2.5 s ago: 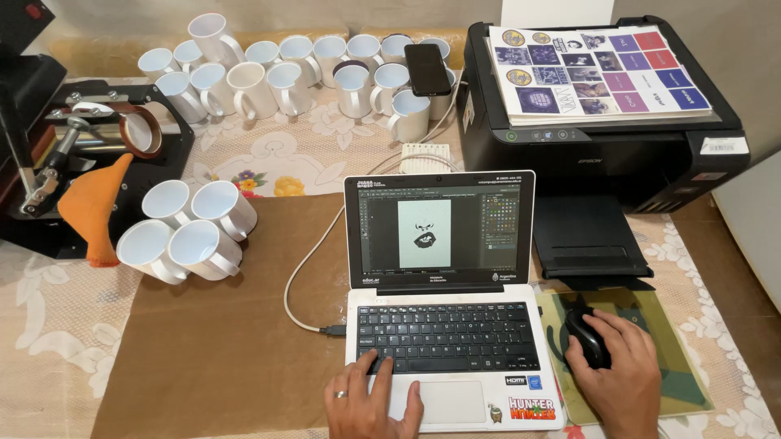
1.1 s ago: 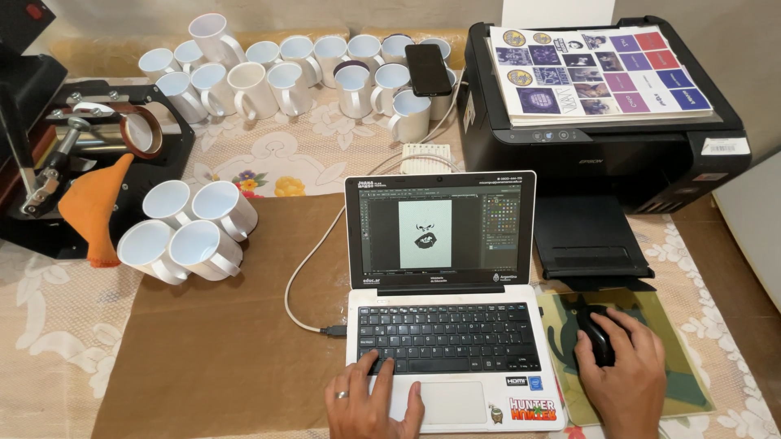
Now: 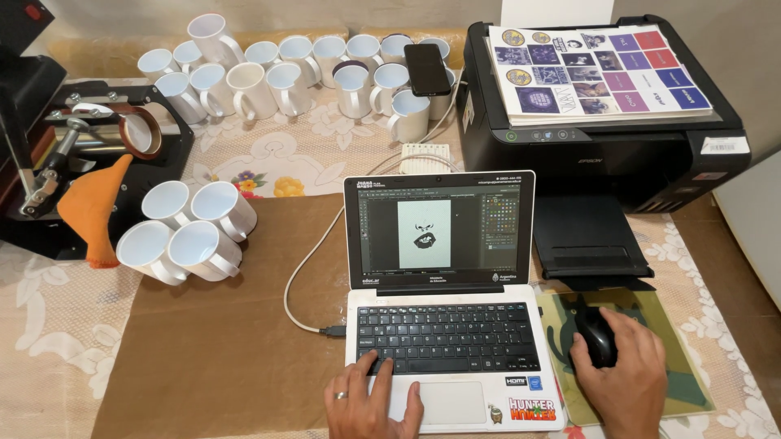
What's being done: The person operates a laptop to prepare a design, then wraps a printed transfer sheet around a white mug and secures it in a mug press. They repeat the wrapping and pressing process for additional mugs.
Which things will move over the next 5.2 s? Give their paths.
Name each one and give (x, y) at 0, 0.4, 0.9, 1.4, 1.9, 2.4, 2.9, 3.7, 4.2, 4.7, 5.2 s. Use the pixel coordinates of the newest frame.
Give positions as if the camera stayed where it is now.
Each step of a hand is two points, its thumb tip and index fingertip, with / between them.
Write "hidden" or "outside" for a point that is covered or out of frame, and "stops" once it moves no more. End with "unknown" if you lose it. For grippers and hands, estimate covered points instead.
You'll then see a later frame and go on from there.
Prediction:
right hand: (582, 335)/(605, 311) (581, 341)/(609, 306) (581, 340)/(603, 307) (587, 340)/(602, 309) (589, 339)/(592, 317) (589, 340)/(591, 318) (588, 339)/(589, 318) (588, 340)/(590, 318) (587, 339)/(591, 318) (587, 339)/(599, 310) (584, 338)/(597, 315)

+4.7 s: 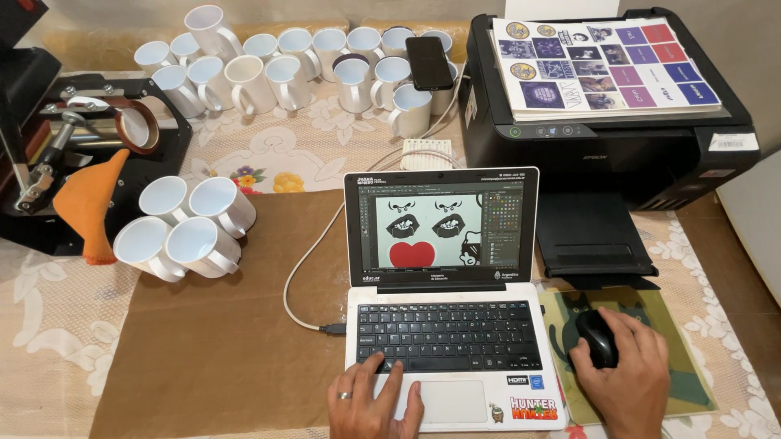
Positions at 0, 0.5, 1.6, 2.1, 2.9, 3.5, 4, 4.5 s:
right hand: (589, 339)/(602, 310) (586, 339)/(599, 316) (588, 340)/(608, 316) (587, 341)/(606, 321) (587, 341)/(606, 323) (589, 342)/(611, 316) (590, 342)/(612, 325) (589, 342)/(615, 322)

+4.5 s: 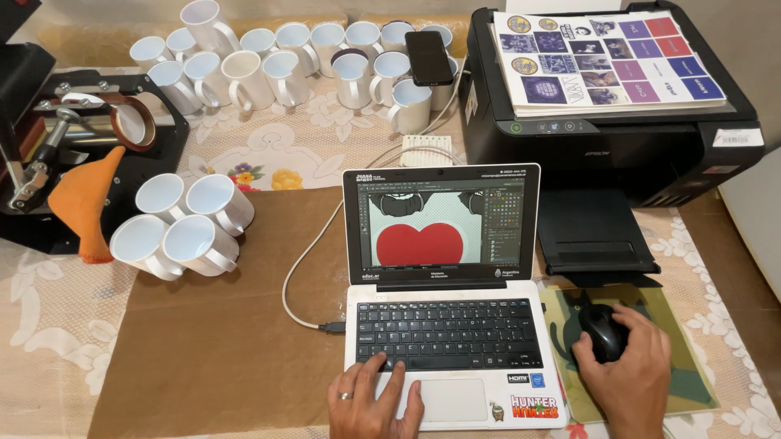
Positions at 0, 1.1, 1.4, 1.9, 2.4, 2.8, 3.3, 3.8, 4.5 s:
right hand: (590, 337)/(617, 318) (589, 338)/(610, 321) (588, 336)/(607, 314) (588, 336)/(607, 314) (588, 337)/(600, 307) (588, 335)/(606, 314) (592, 337)/(617, 314) (592, 338)/(598, 321) (594, 338)/(598, 322)

